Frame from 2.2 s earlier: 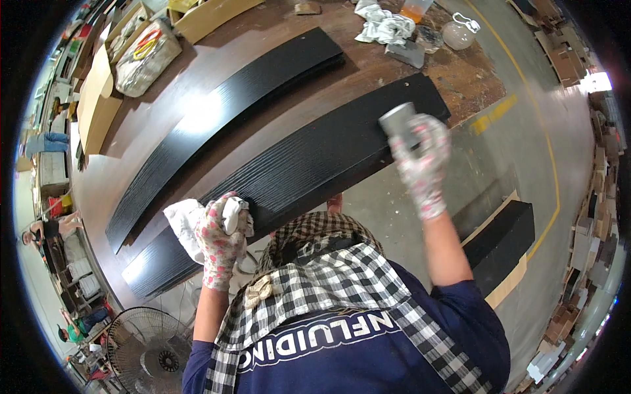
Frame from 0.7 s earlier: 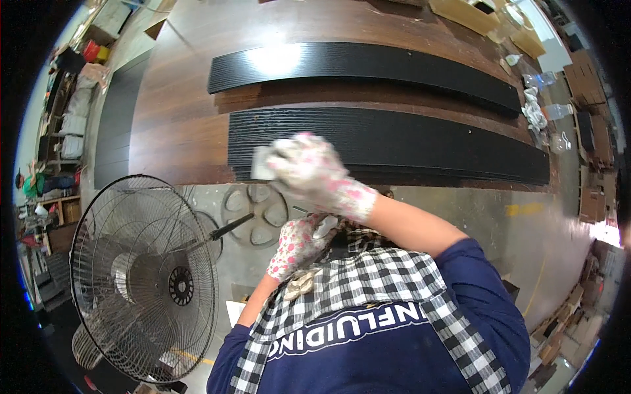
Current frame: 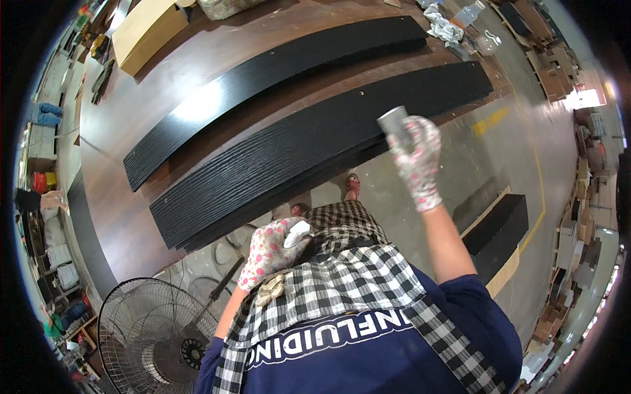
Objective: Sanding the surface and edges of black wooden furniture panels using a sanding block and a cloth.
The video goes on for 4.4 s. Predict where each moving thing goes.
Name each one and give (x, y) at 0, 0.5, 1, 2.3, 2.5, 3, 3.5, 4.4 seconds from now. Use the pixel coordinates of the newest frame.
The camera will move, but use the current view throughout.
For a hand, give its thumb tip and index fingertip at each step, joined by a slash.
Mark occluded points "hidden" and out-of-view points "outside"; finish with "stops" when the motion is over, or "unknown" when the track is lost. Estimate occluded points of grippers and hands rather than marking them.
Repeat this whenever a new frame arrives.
grey sanding block: (394, 124) (441, 105) (491, 91) (463, 57) (400, 46) (178, 245) (151, 190) (176, 192)
white wiping cloth: (297, 233) (320, 174) (348, 143) (315, 140) (211, 203) (222, 262) (207, 276) (199, 226)
left hand: (307, 240)/(301, 223) (306, 165)/(290, 131) (346, 134)/(344, 111) (323, 180)/(318, 152) (226, 231)/(206, 209) (204, 276)/(195, 272) (187, 283)/(179, 277) (202, 226)/(191, 217)
right hand: (386, 133)/(404, 119) (431, 114)/(445, 107) (489, 93)/(496, 92) (468, 57)/(462, 54) (406, 45)/(397, 42) (187, 243)/(177, 238) (161, 189)/(151, 183) (189, 199)/(180, 184)

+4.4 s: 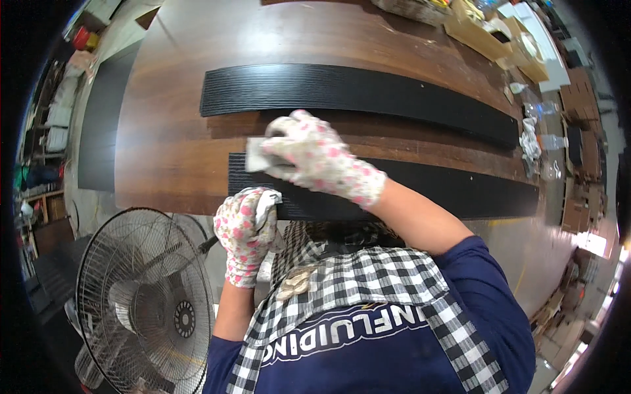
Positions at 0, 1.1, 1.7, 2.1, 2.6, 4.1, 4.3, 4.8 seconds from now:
grey sanding block: (259, 155) (437, 162) (445, 162) (483, 168) (528, 179) (313, 140) (456, 155) (543, 175)
white wiping cloth: (267, 205) (400, 207) (401, 196) (436, 205) (431, 194) (308, 199) (296, 209) (261, 217)
left hand: (269, 206)/(265, 192) (406, 210)/(400, 201) (406, 193)/(401, 186) (441, 195)/(438, 186) (435, 193)/(432, 184) (317, 195)/(305, 188) (290, 182)/(279, 179) (234, 168)/(221, 169)
right hand: (271, 170)/(269, 149) (444, 179)/(444, 160) (448, 178)/(447, 163) (483, 179)/(484, 167) (528, 183)/(530, 177) (317, 153)/(321, 138) (455, 165)/(462, 156) (542, 174)/(545, 177)

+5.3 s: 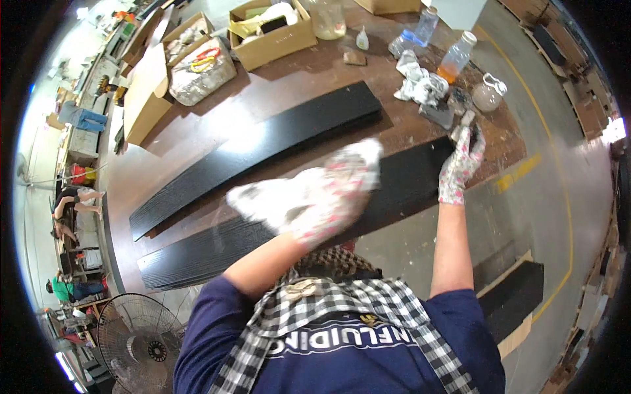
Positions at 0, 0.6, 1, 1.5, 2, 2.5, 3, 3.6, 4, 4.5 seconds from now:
grey sanding block: (463, 126) (476, 121) (478, 123) (472, 117) (490, 129) (456, 151) (405, 140) (400, 138) (400, 144) (375, 150)
white wiping cloth: (281, 197) (259, 207) (138, 282) (189, 253) (177, 229) (174, 186) (175, 187) (169, 207) (171, 205) (176, 195)
long black wooden panel: (320, 210) (320, 210) (295, 226) (319, 218) (295, 183) (261, 154) (254, 157) (243, 160) (246, 160) (251, 151)
left hand: (344, 188)/(355, 166) (311, 203)/(304, 174) (140, 258)/(142, 260) (261, 268)/(239, 220) (236, 242)/(221, 186) (222, 190)/(217, 151) (197, 170)/(198, 159) (207, 201)/(200, 155) (203, 203)/(202, 156) (171, 167)/(168, 147)
right hand: (462, 125)/(469, 121) (476, 121)/(474, 120) (476, 120)/(479, 117) (471, 121)/(478, 120) (493, 137)/(499, 131) (462, 157)/(467, 148) (407, 144)/(413, 131) (406, 146)/(409, 134) (402, 150)/(408, 139) (374, 156)/(382, 144)

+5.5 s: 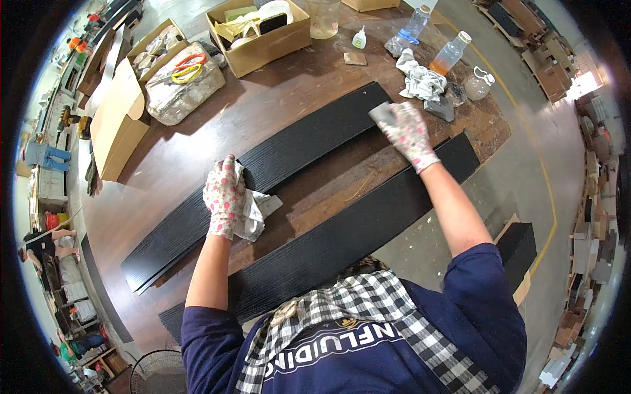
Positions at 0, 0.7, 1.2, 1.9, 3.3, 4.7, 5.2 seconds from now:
grey sanding block: (382, 115) (431, 106) (444, 128) (397, 164) (469, 142) (478, 158) (457, 172)
white wiping cloth: (251, 210) (239, 204) (331, 131) (325, 235) (317, 234) (318, 232) (324, 232)
left hand: (238, 178)/(230, 157) (214, 168)/(199, 150) (389, 122)/(403, 102) (339, 258)/(325, 222) (329, 262)/(318, 216) (336, 258)/(314, 213) (337, 254)/(324, 212)
right hand: (380, 125)/(387, 109) (430, 111)/(438, 102) (445, 133)/(451, 125) (401, 172)/(401, 170) (473, 154)/(471, 142) (479, 168)/(483, 157) (451, 187)/(465, 177)

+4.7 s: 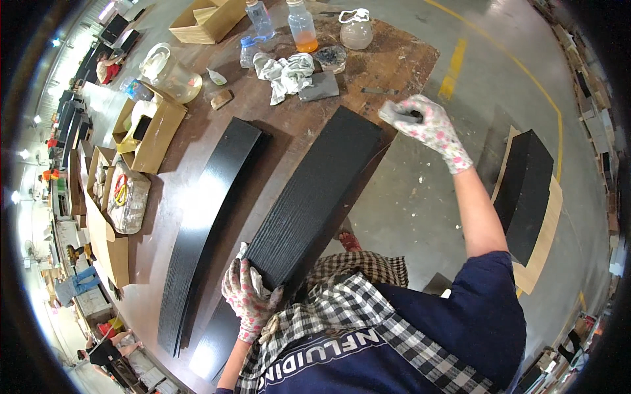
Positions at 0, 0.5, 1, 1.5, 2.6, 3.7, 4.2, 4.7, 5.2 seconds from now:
grey sanding block: (392, 113) (358, 153) (323, 190) (279, 267) (251, 309) (320, 100) (336, 82) (154, 277) (212, 366)
white wiping cloth: (252, 273) (252, 274) (242, 270) (270, 337) (273, 355) (341, 120) (227, 314) (214, 369) (212, 333)
long black wooden panel: (294, 222) (294, 222) (294, 222) (294, 222) (294, 222) (294, 222) (294, 222) (238, 278) (229, 331)
left hand: (281, 288)/(242, 260) (276, 286)/(242, 259) (252, 282)/(241, 271) (276, 347)/(272, 342) (273, 361)/(271, 353) (389, 146)/(388, 127) (268, 323)/(244, 312) (205, 367)/(197, 363) (222, 330)/(211, 325)
right hand: (398, 125)/(400, 108) (361, 173)/(370, 153) (331, 209)/(332, 186) (293, 272)/(280, 269) (266, 316)/(255, 311) (326, 98)/(322, 93) (345, 75)/(328, 68) (156, 279)/(153, 273) (210, 361)/(207, 365)

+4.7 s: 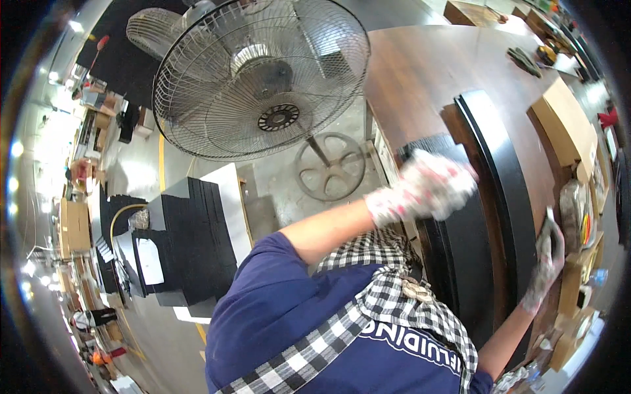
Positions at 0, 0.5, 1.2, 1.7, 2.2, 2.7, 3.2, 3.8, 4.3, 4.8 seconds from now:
grey sanding block: (548, 225) (428, 156) (451, 131) (485, 231) (483, 252) (488, 282) (489, 344) (485, 379) outside (478, 389)
white wiping cloth: (439, 182) (460, 202) (458, 206) (457, 218) (450, 216) (451, 206) (453, 200) (477, 275) (477, 273) (473, 269)
long black wooden panel: (461, 246) (465, 268) stops
left hand: (456, 181)/(464, 167) (470, 254)/(480, 241) (469, 258)/(473, 246) (447, 266)/(458, 259) (432, 267)/(450, 258) (433, 254)/(451, 246) (445, 237)/(452, 233) (473, 286)/(482, 280) (473, 280)/(483, 274) (473, 271)/(482, 268)
right hand: (548, 236)/(548, 223) (440, 170)/(435, 152) (461, 145)/(460, 129) (480, 247)/(490, 235) (477, 269)/(488, 254) (479, 296)/(492, 287) (479, 353)/(492, 347) (476, 386)/(486, 381) outside outside/(478, 391)

